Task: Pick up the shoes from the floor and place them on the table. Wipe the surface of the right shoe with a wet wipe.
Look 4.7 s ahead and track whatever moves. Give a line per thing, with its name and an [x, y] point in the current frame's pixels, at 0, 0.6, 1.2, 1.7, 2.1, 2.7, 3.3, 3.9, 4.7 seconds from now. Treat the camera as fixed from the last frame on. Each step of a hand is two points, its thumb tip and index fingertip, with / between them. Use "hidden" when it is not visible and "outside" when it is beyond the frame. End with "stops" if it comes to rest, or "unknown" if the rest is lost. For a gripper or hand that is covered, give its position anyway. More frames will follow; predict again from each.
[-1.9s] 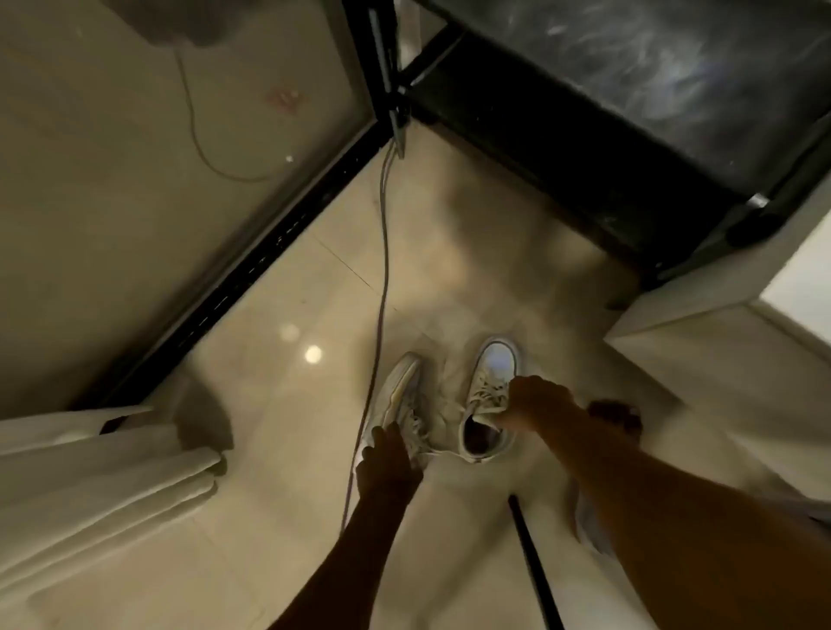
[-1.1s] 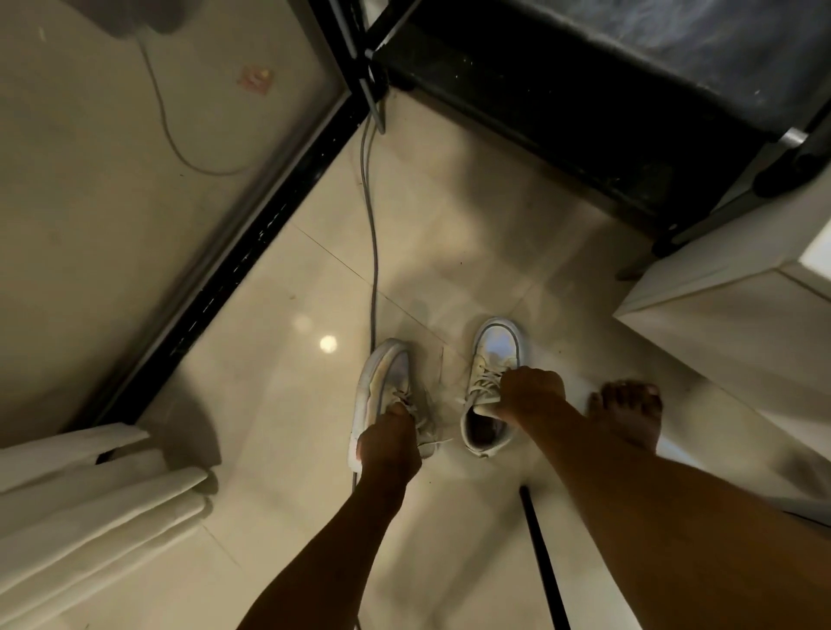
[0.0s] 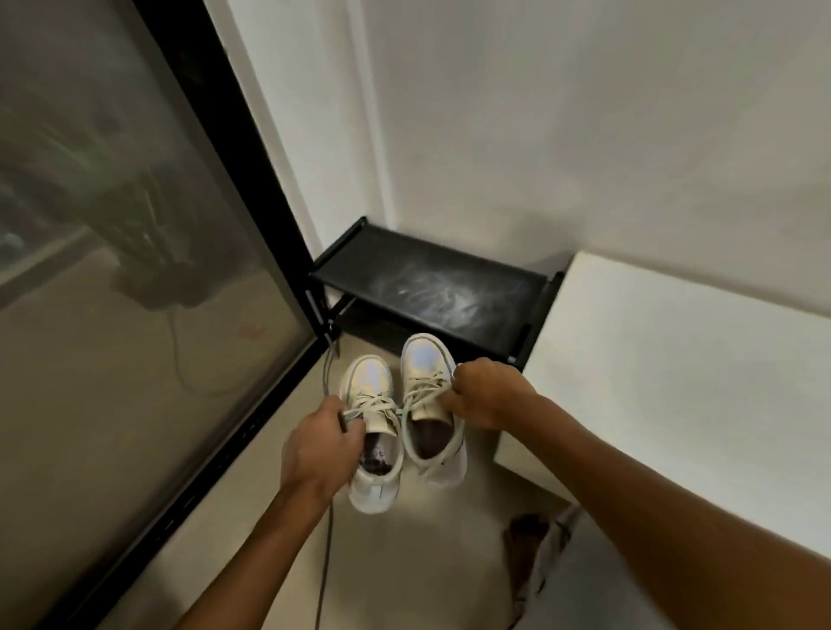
grey lace-up sneaker (left shoe): [371, 429] [610, 353] [702, 391] [700, 378] stops
grey lace-up sneaker (right shoe): [431, 407] [718, 359] [797, 422] [802, 422] [824, 413] [817, 413] [812, 401] [811, 402] [805, 399]
left hand: [356, 418]/[345, 421] [610, 311]/[599, 297] [699, 362]/[693, 353] [776, 390]/[777, 386] outside outside [803, 355]/outside [793, 351]/[822, 364] [762, 351]/[803, 357]
right hand: [442, 393]/[465, 398] [778, 332]/[819, 372] outside outside [825, 432]/outside outside outside outside [828, 348]/[812, 340]

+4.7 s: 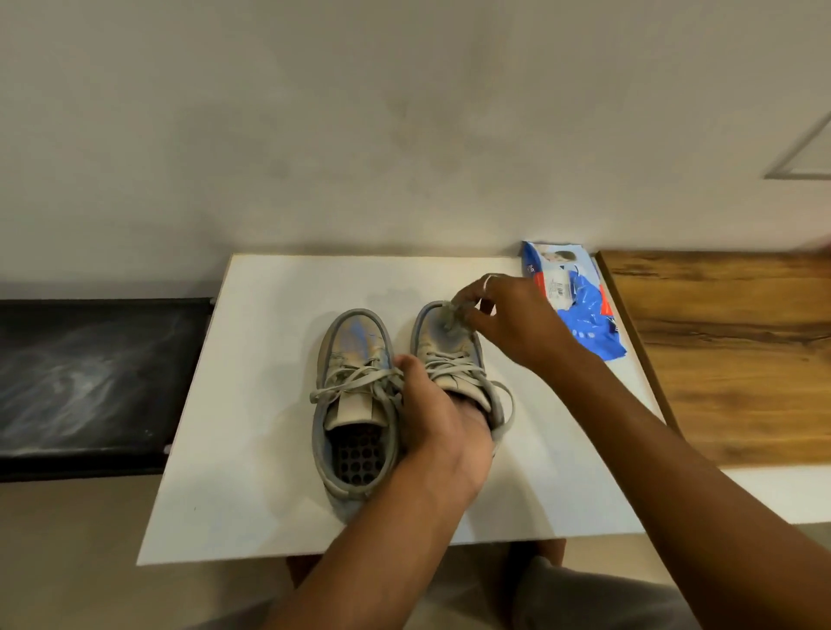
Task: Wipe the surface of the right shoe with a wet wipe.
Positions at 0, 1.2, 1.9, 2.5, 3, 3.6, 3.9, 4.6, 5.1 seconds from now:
small crumpled wet wipe: [454, 316] [425, 326] [445, 331] [449, 338] [454, 325] [444, 341] [453, 334] [429, 330] [439, 318]
right hand: [468, 311]/[455, 306] [440, 327]/[429, 324] [450, 330]/[443, 322] [456, 345]/[464, 341] [456, 328]/[462, 326] [448, 346]/[452, 346] [454, 336]/[461, 334] [438, 327]/[429, 321] [455, 314]/[447, 308]

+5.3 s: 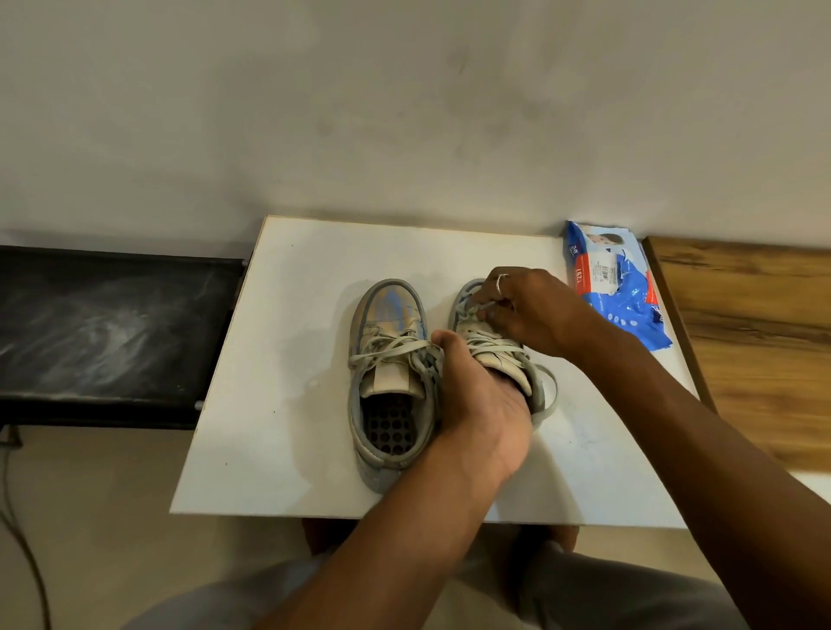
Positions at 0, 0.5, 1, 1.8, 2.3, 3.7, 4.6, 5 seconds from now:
small crumpled wet wipe: [470, 308] [472, 311] [465, 307] [488, 283] [501, 309] [511, 330] [514, 329] [499, 319]
left hand: [443, 320]/[494, 308] [444, 322]/[499, 310] [446, 319]/[495, 309] [446, 318]/[495, 308] [445, 320]/[498, 307] [439, 321]/[492, 302] [477, 322]/[514, 318] [487, 333]/[514, 322]
right hand: [484, 310]/[469, 304] [476, 308]/[467, 296] [483, 302]/[466, 298] [502, 284]/[490, 277] [507, 302]/[511, 306] [523, 331]/[522, 336] [528, 328]/[521, 321] [520, 322]/[499, 315]

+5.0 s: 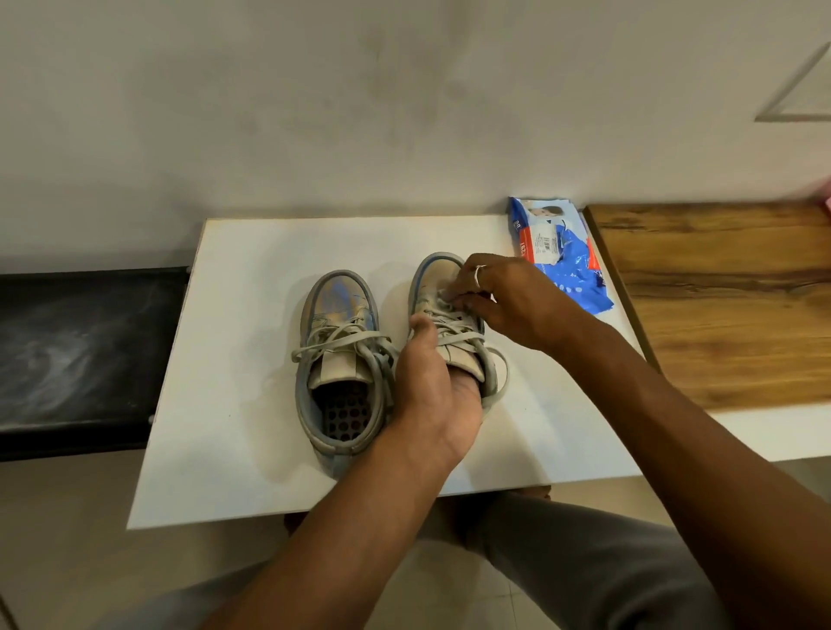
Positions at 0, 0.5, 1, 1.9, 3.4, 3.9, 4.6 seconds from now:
small crumpled wet wipe: [443, 299] [452, 302] [445, 304] [462, 282] [447, 274] [435, 290] [482, 258]
left hand: [428, 313]/[455, 299] [435, 311]/[467, 299] [434, 312]/[465, 298] [433, 311]/[464, 297] [435, 313]/[467, 300] [446, 315]/[473, 306] [534, 342]/[505, 324]
right hand: [463, 299]/[443, 294] [459, 301]/[455, 292] [457, 307]/[450, 297] [466, 275]/[466, 279] [459, 272]/[443, 267] [453, 283]/[432, 282] [503, 256]/[480, 244]

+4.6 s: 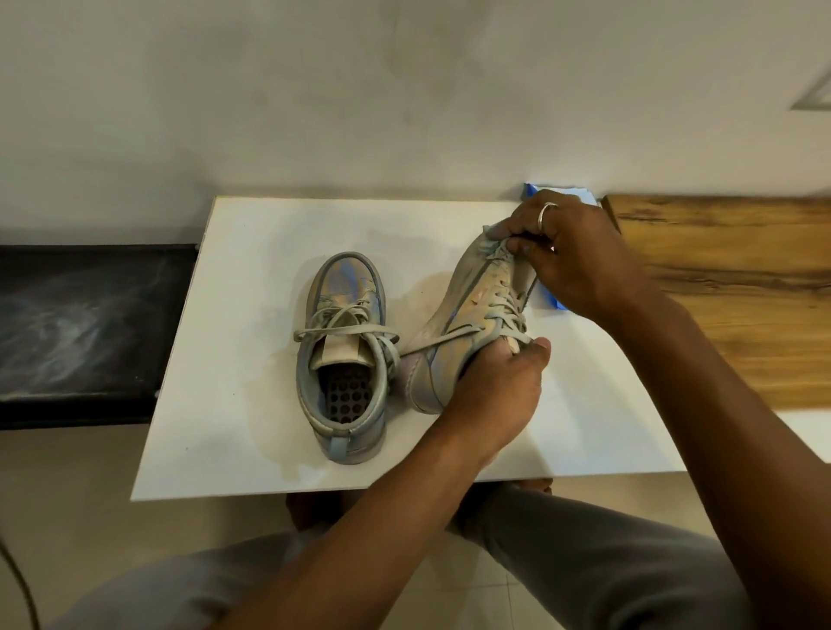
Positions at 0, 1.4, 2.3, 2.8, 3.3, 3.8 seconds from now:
grey lace-up sneaker (right shoe): [470, 325] [483, 365] [480, 369] [479, 368] [487, 358] [491, 358]
small crumpled wet wipe: [495, 243] [508, 331] [497, 338] [492, 343] [565, 317] [576, 304]
left hand: [544, 331]/[515, 312] [544, 397]/[511, 381] [529, 417]/[524, 422] [525, 413]/[513, 430] [536, 404]/[512, 421] [504, 369]/[528, 403]
right hand: [517, 241]/[493, 228] [529, 343]/[513, 326] [497, 351]/[479, 346] [513, 355]/[490, 343] [574, 324]/[570, 305] [589, 311]/[592, 294]

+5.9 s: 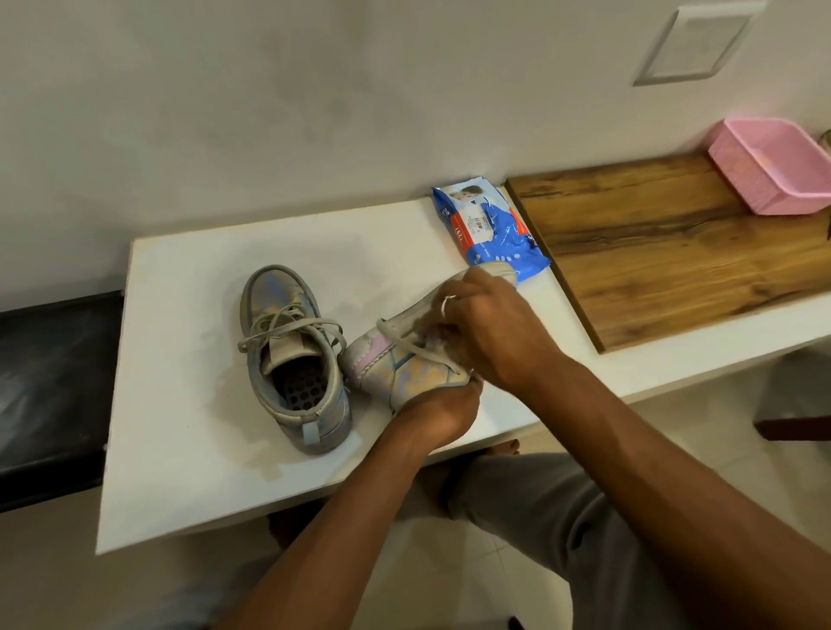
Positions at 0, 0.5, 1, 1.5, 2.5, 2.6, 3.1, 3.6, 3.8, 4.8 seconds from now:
small crumpled wet wipe: [418, 335] [430, 353] [435, 353] [449, 372] [448, 335] [444, 338] [481, 278] [492, 276] [507, 271] [460, 287]
left hand: [430, 362]/[443, 383] [423, 395]/[439, 382] [436, 411]/[450, 398] [430, 395]/[447, 384] [468, 364]/[459, 378] [470, 367]/[463, 388] [479, 364]/[458, 389] [476, 356]/[448, 353] [474, 357]/[435, 350] [469, 355]/[450, 362]
right hand: [441, 334]/[422, 329] [447, 354]/[426, 350] [450, 356]/[435, 343] [462, 363]/[448, 355] [463, 328]/[443, 330] [454, 335]/[439, 330] [490, 278]/[489, 267] [507, 276]/[498, 266] [521, 272]/[511, 261] [473, 295]/[461, 283]

